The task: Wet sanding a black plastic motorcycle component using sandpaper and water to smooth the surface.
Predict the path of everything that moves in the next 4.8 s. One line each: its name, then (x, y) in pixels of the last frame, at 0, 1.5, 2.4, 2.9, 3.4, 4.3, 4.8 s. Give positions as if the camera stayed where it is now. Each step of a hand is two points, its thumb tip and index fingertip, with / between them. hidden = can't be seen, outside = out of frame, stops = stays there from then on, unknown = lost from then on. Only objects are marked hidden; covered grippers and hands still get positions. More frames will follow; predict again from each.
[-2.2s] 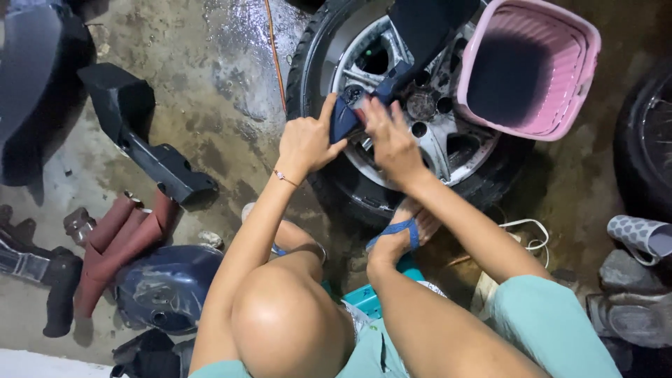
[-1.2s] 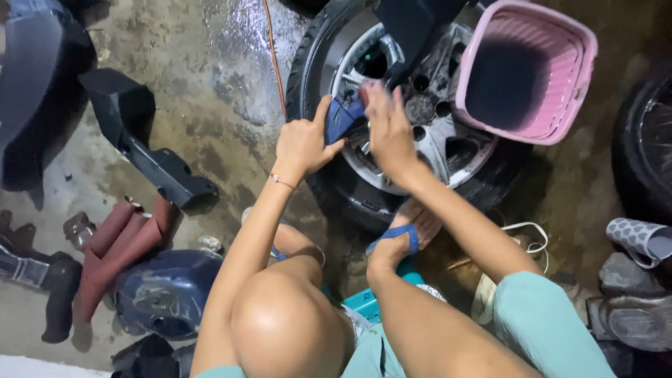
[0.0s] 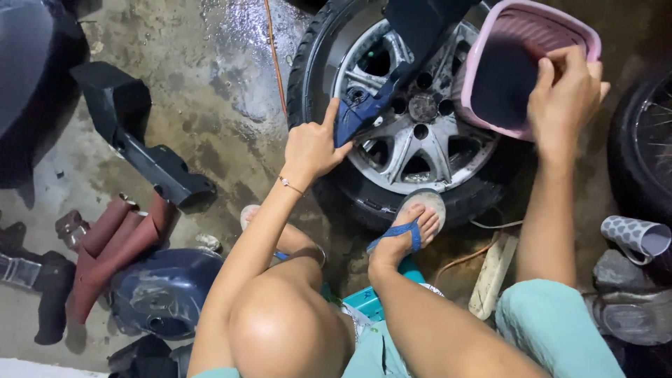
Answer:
folded red and gray sandpaper piece: (542, 58) (367, 112) (384, 89) (363, 113) (370, 112) (360, 123) (393, 80)
right hand: (541, 69)/(542, 67) (347, 153)/(361, 141) (384, 122)/(379, 95) (369, 133)/(368, 107) (374, 130)/(378, 113) (363, 141)/(361, 119) (378, 115)/(378, 81)

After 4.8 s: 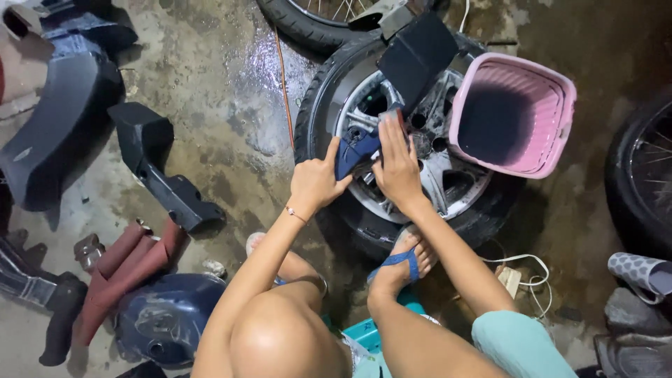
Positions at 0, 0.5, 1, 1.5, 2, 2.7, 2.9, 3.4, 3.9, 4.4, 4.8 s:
folded red and gray sandpaper piece: (392, 121) (392, 121) (355, 156) (363, 149) (387, 128) (367, 141) (347, 159) (350, 157) (372, 134) (401, 121) (491, 117)
right hand: (380, 151)/(378, 122) (381, 157)/(381, 122) (368, 182)/(347, 156) (374, 178)/(355, 151) (393, 163)/(376, 131) (378, 172)/(360, 145) (366, 184)/(342, 158) (370, 182)/(347, 157) (381, 167)/(363, 139) (411, 157)/(397, 125) (485, 156)/(486, 124)

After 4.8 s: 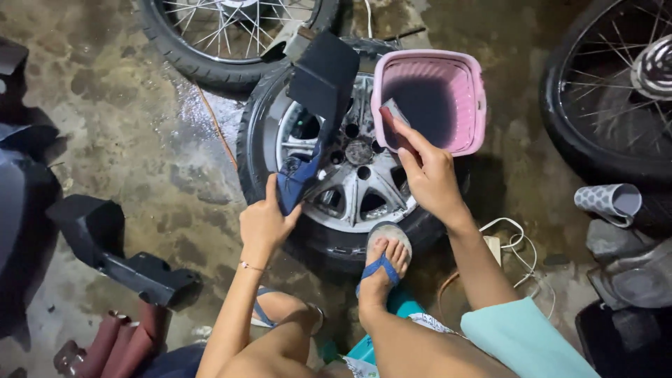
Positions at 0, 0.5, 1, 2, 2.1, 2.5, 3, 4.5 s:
black and blue plastic motorcycle panel: (329, 124) (329, 124) (323, 122) (319, 118) stops
folded red and gray sandpaper piece: (394, 114) (376, 131) (289, 183) (298, 166) (300, 170) (310, 152) (291, 164) (297, 161)
right hand: (402, 152)/(391, 123) (386, 162)/(366, 133) (316, 207)/(284, 189) (307, 185)/(289, 175) (306, 190)/(288, 180) (306, 164)/(305, 160) (299, 165)/(291, 142) (305, 157)/(300, 157)

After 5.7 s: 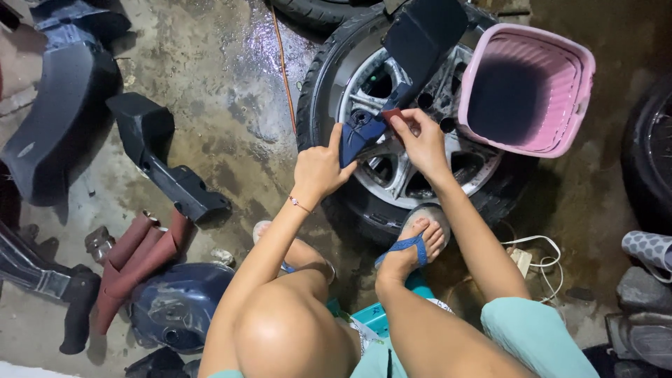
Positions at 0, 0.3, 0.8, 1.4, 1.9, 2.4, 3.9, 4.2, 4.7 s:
folded red and gray sandpaper piece: (393, 116) (398, 118) (389, 119) (392, 124) (388, 124) (397, 113) (384, 126) (389, 121) (387, 126)

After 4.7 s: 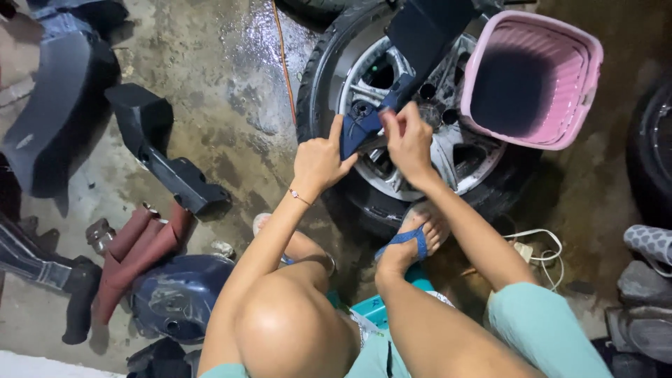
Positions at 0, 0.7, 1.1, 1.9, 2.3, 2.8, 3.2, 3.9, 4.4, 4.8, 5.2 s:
folded red and gray sandpaper piece: (388, 118) (401, 104) (394, 109) (394, 108) (399, 106) (397, 105) (389, 114) (402, 101) (402, 103) (396, 105) (402, 99)
right hand: (385, 111)/(396, 118) (394, 101)/(405, 111) (390, 106)/(403, 114) (390, 103)/(400, 111) (388, 104)/(398, 111) (387, 103)/(398, 112) (382, 110)/(394, 118) (391, 99)/(402, 107) (392, 98)/(404, 106) (388, 102)/(401, 111) (391, 97)/(404, 105)

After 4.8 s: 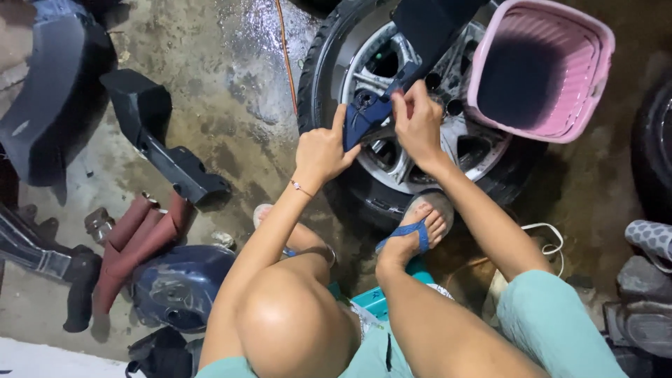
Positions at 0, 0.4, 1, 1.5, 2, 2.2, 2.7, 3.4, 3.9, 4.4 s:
folded red and gray sandpaper piece: (399, 98) (405, 92) (403, 90) (404, 97) (405, 97) (407, 94) (396, 108) (391, 116) (402, 94) (390, 112)
right hand: (392, 94)/(404, 105) (394, 89)/(407, 98) (399, 86)/(408, 97) (398, 88)/(408, 99) (396, 92)/(405, 103) (398, 91)/(409, 100) (391, 101)/(402, 108) (385, 108)/(397, 118) (396, 91)/(406, 104) (388, 105)/(399, 119)

